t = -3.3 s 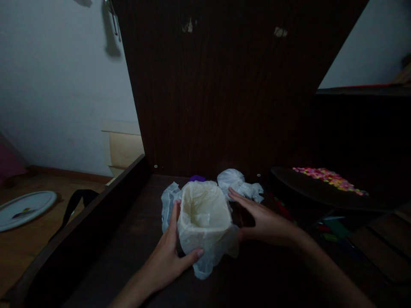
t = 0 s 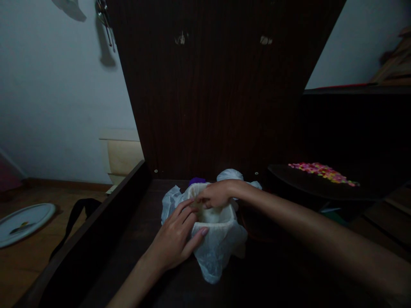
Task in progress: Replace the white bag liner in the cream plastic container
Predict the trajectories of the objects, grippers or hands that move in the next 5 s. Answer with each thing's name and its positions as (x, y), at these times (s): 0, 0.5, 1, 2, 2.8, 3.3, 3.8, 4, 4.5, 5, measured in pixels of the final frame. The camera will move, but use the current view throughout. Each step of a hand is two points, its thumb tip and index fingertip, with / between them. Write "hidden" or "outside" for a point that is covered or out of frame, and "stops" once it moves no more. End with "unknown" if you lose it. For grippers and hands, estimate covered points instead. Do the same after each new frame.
brown square rim ring: hidden (255, 218) (255, 218) (255, 218) (258, 220) (235, 200) (211, 202) stops
left hand: (203, 230)/(203, 223) (198, 221)/(199, 214) (200, 228)/(191, 182) (206, 241)/(185, 186) (203, 238)/(189, 183) (204, 237)/(188, 183) (198, 241)/(186, 182) (199, 238)/(191, 185) (199, 236)/(193, 187) (197, 235)/(193, 187)
right hand: (207, 212)/(199, 210) (217, 183)/(212, 185) (230, 228)/(214, 178) (267, 242)/(244, 199) (270, 244)/(252, 206) (240, 237)/(224, 180) (215, 238)/(203, 184) (213, 241)/(203, 184) (230, 234)/(219, 182) unknown

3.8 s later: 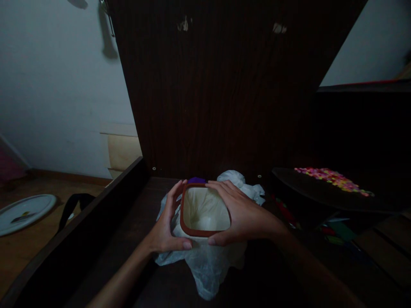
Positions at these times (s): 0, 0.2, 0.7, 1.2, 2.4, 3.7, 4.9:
translucent white bag liner: (205, 240) (205, 241) (207, 242) (207, 241) (207, 243) (206, 243) (201, 228)
left hand: (190, 251)/(182, 183) (192, 247)/(188, 186) (192, 244)/(190, 188) (190, 243)/(190, 188) (192, 242)/(190, 191) (191, 238)/(188, 191) (197, 262)/(198, 209)
right hand: (210, 247)/(201, 186) (208, 250)/(201, 186) (227, 243)/(219, 184) unknown

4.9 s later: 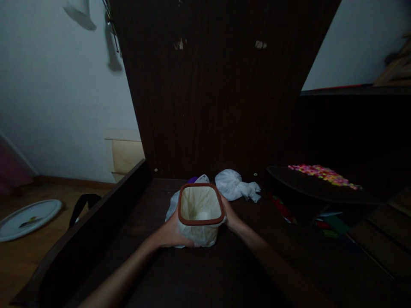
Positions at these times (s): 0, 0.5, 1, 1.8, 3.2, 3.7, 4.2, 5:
cream plastic container: (200, 213) (202, 215) (211, 209) (216, 209) (214, 206) stops
translucent white bag liner: (200, 221) (202, 224) (210, 217) (210, 221) (212, 216) (211, 213) (210, 214) (213, 212)
brown square rim ring: (201, 204) (203, 206) (212, 199) (217, 200) (215, 197) (213, 196) stops
left hand: (196, 251)/(197, 205) (195, 253)/(200, 208) (208, 243)/(211, 204) (200, 196)/(201, 188) (191, 227)/(200, 207) (202, 191)/(201, 190) (187, 186)/(193, 187) (215, 231)/(197, 186)
right hand: (212, 194)/(201, 190) (209, 213)/(203, 203) (241, 195)/(234, 176) (222, 242)/(228, 187) (226, 201)/(219, 194) unknown

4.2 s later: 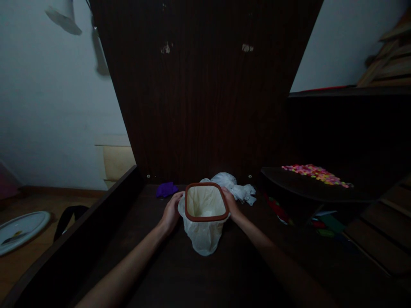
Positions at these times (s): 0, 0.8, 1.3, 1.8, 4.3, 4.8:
cream plastic container: (206, 212) (207, 212) (201, 201) (198, 184) stops
translucent white bag liner: (205, 221) (208, 220) (202, 207) (198, 188) (198, 185) (198, 185)
brown square rim ring: (207, 201) (207, 201) (201, 191) (198, 176) (198, 171) (198, 171)
left hand: (180, 192)/(187, 193) (209, 240)/(190, 192) (201, 227)/(195, 199) (197, 204)/(193, 188) (193, 199)/(193, 188) (194, 200)/(191, 187)
right hand: (214, 191)/(209, 192) (234, 193)/(228, 184) (203, 225)/(199, 205) (200, 203)/(199, 192) unknown

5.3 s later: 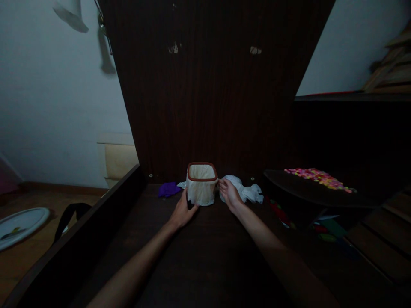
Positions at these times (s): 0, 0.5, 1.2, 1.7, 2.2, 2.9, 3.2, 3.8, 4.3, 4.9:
translucent white bag liner: (202, 187) (201, 188) (201, 188) (201, 188) (201, 188) (201, 188) (201, 188) (201, 188) (201, 188) (200, 196)
left hand: (197, 204)/(188, 187) (185, 236)/(186, 218) (194, 240)/(199, 218) (193, 245)/(199, 221) unknown

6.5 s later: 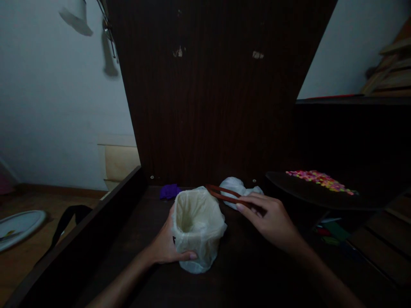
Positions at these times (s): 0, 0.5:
brown square rim ring: (232, 198) (247, 236)
left hand: (194, 258)/(180, 200) (172, 252)/(175, 220)
right hand: (238, 204)/(234, 203) (257, 257)/(251, 257)

